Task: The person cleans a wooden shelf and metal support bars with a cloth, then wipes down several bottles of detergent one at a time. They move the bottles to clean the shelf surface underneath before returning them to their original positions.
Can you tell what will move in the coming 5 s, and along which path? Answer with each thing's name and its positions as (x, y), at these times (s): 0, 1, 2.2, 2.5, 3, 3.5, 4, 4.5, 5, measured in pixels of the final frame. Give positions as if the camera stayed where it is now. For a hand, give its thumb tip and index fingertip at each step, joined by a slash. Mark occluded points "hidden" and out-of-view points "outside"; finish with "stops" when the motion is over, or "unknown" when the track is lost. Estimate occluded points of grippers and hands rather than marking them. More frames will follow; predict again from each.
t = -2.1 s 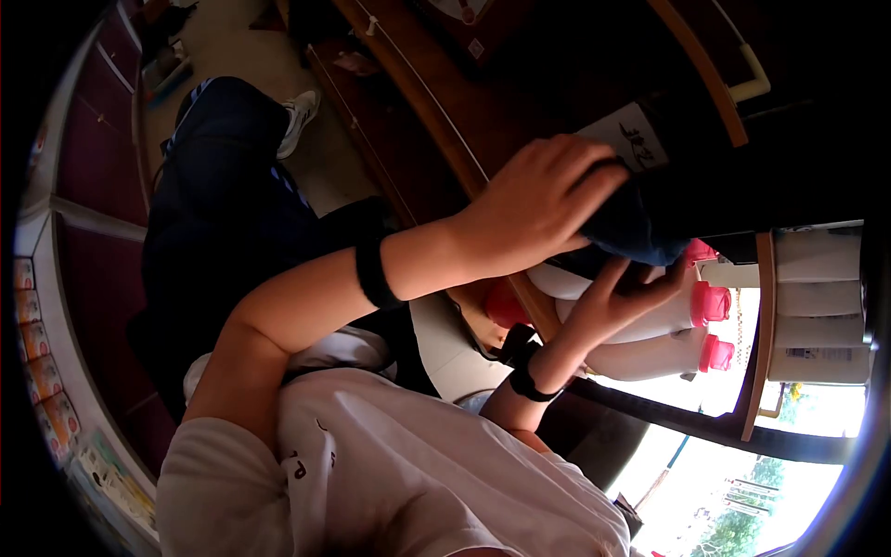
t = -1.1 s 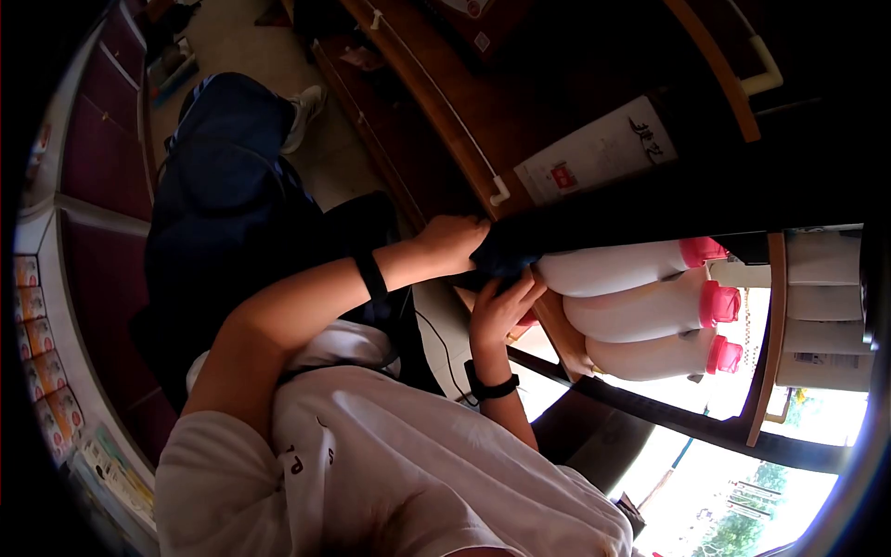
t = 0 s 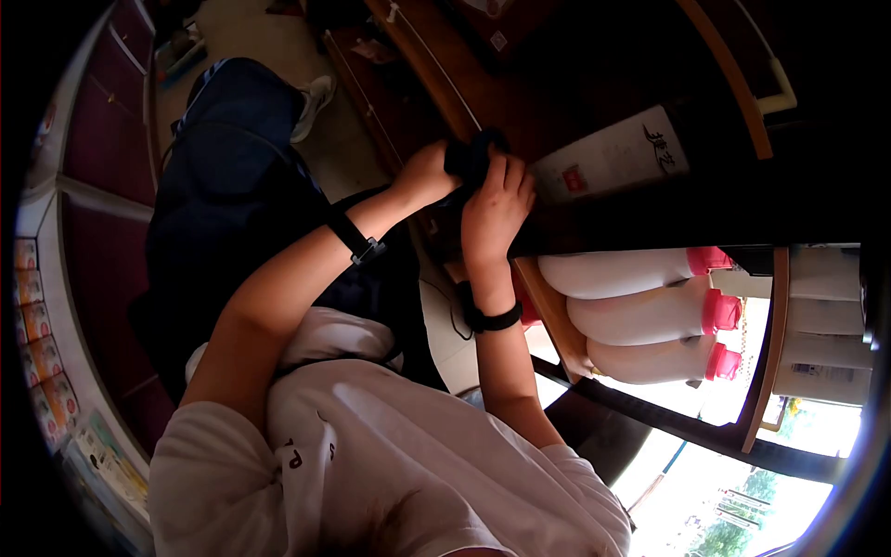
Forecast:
dark blue cloth: (471, 162) (506, 237) (642, 210) (611, 222) (549, 233) (530, 232) (580, 261) (669, 287) (558, 295)
left hand: (460, 174)/(458, 155) (484, 230)/(508, 193) (622, 223)/(628, 168) (588, 216)/(591, 170) (523, 225)/(520, 198) (509, 227)/(519, 196) (554, 246)/(569, 225) (644, 290)/(671, 279) (547, 306)/(565, 302)
right hand: (489, 180)/(500, 144) (520, 261)/(549, 226) (625, 239)/(670, 244) (607, 243)/(647, 247) (547, 255)/(588, 259) (526, 262)/(553, 264) (582, 299)/(616, 298) (646, 313)/(679, 306) (525, 311)/(536, 312)

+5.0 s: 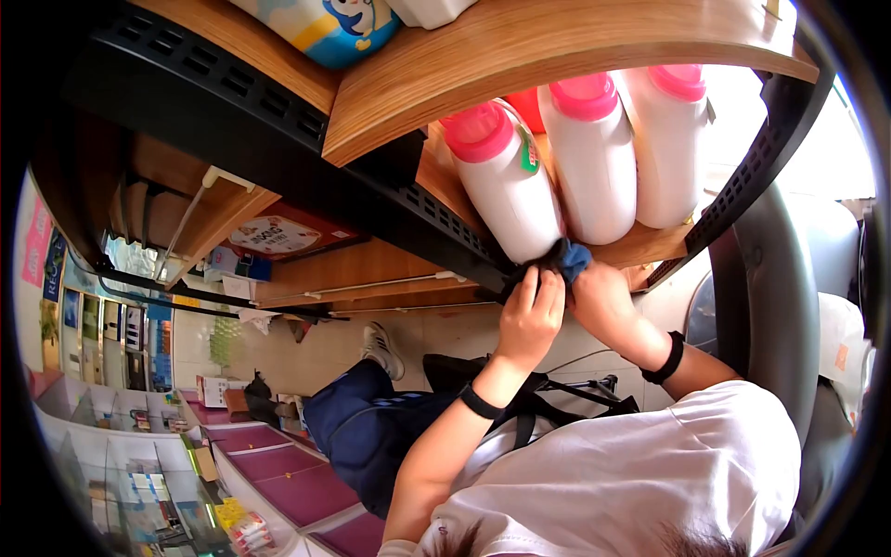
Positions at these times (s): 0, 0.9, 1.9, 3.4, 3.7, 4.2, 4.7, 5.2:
dark blue cloth: (557, 262) (631, 176) (620, 219) (606, 219) (566, 198) (579, 222) (578, 182) (594, 220)
left hand: (549, 289)/(552, 270) (592, 231)/(603, 185) (604, 249)/(605, 238) (588, 269)/(581, 247) (565, 252)/(553, 230) (574, 272)/(564, 250) (571, 233)/(563, 220) (579, 257)/(571, 251)
right hand: (570, 293)/(577, 281) (646, 186)/(678, 160) (638, 233)/(650, 187) (629, 210)/(634, 160) (598, 195)/(584, 155) (610, 219)/(597, 185) (614, 176)/(602, 136) (617, 213)/(617, 182)

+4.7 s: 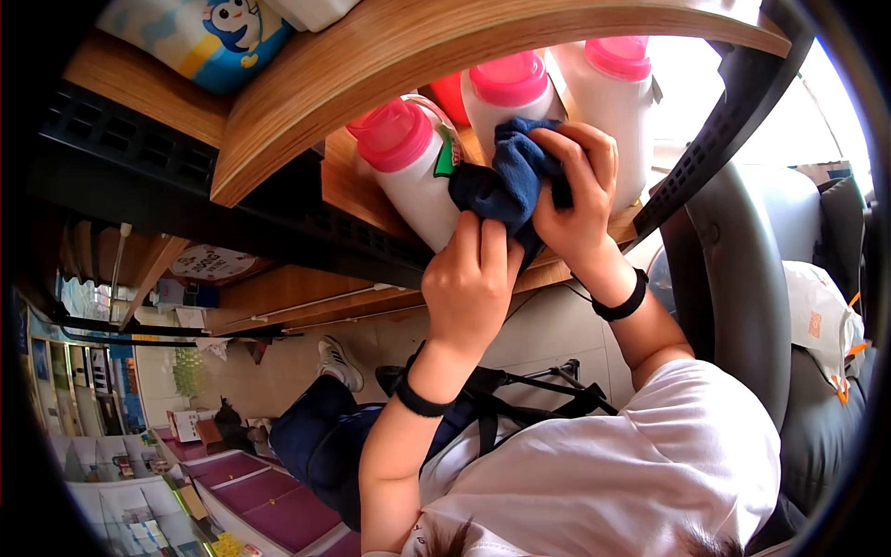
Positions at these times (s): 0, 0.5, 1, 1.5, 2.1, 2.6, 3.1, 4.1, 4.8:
dark blue cloth: (510, 181) (531, 217) (534, 256) (624, 178) (604, 208) (583, 232) (490, 281) (495, 301) (486, 283)
left hand: (507, 235)/(496, 224) (519, 257)/(510, 253) (520, 277)/(512, 274) (589, 221)/(580, 206) (577, 246)/(580, 235) (560, 267)/(561, 260) (492, 314)/(483, 300) (500, 323)/(469, 289) (481, 318)/(466, 293)
right hand: (549, 170)/(533, 129) (557, 207)/(554, 175) (552, 257)/(549, 238) (640, 164)/(665, 134) (593, 207)/(609, 188) (582, 235)/(589, 210) (505, 291)/(492, 265) (505, 298)/(497, 279) (511, 281)/(504, 255)

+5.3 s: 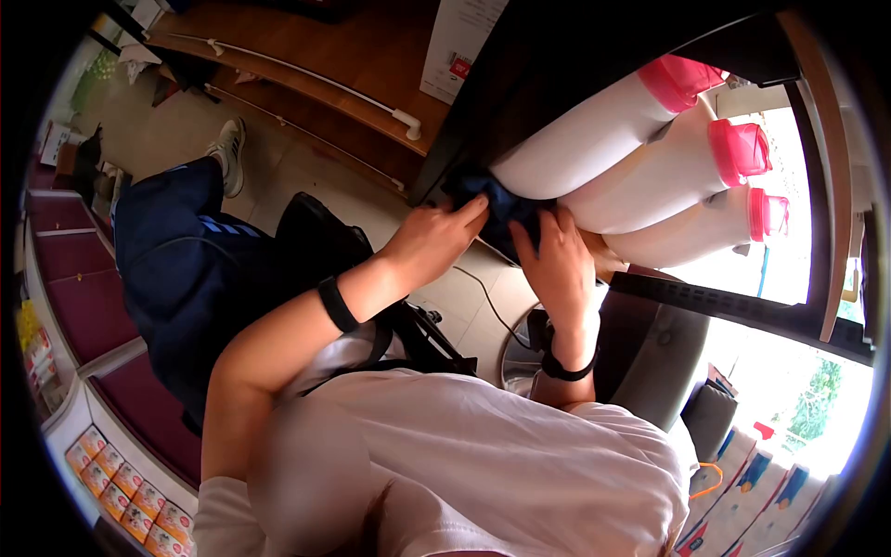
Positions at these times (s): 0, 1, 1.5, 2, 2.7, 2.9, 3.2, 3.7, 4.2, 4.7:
dark blue cloth: (494, 206) (531, 226) (508, 210) (571, 248) (562, 238) (534, 222) (479, 229) (337, 118) (324, 116) (292, 104)
left hand: (460, 228)/(471, 217) (495, 235)/(493, 226) (476, 227)/(479, 219) (540, 261)/(558, 244) (545, 260)/(543, 253) (512, 251)/(510, 245) (462, 239)/(445, 228) (314, 137)/(321, 128) (302, 135)/(309, 127) (266, 108)/(275, 88)
right hand: (522, 224)/(544, 213) (531, 258)/(559, 256) (507, 234)/(535, 247) (594, 241)/(605, 260) (578, 244)/(593, 271) (546, 235)/(568, 257) (475, 231)/(495, 226) (344, 122)/(365, 114) (336, 138)/(354, 136) (308, 155)/(336, 104)

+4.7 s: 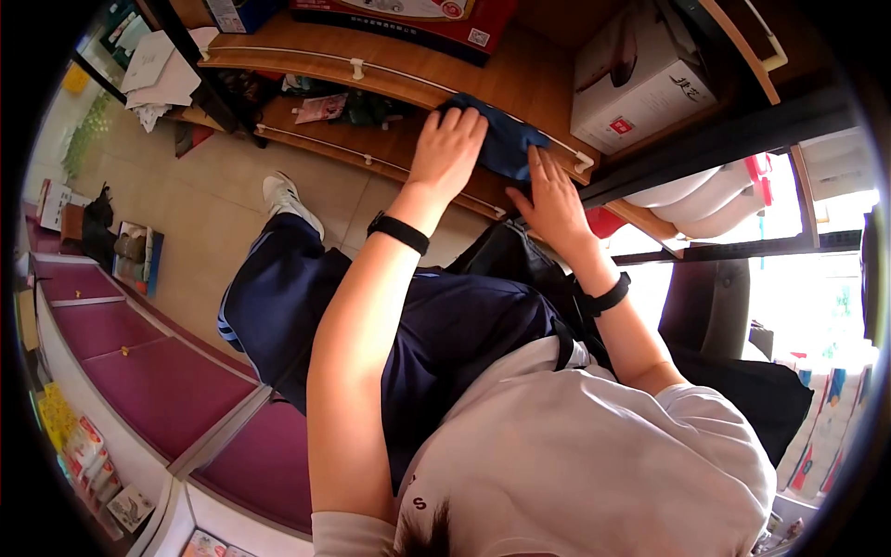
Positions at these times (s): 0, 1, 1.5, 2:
dark blue cloth: (498, 139) (439, 90) (453, 95) (417, 81)
left hand: (471, 140)/(480, 122) (419, 102)/(414, 94) (440, 124)/(434, 98) (407, 104)/(396, 76)
right hand: (515, 184)/(540, 144) (443, 119)/(466, 73) (475, 165)/(491, 115) (413, 103)/(431, 65)

